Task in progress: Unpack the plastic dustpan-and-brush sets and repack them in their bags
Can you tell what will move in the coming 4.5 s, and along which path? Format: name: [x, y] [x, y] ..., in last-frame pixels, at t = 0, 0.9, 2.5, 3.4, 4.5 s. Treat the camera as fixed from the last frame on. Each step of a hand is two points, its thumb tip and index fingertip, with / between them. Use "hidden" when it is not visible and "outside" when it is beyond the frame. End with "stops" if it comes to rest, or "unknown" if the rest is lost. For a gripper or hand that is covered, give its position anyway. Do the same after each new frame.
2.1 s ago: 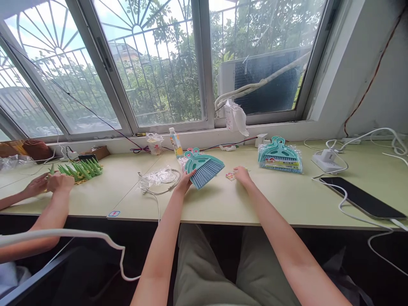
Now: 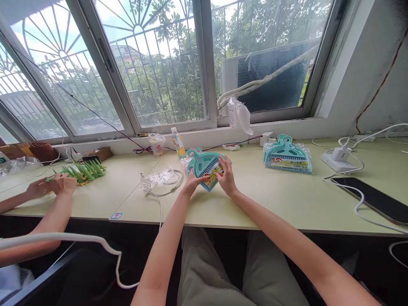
right hand: [215, 172]/[218, 155] [218, 164]/[223, 157] [216, 168]/[217, 167] [217, 171]/[218, 168] [218, 172]/[218, 168]

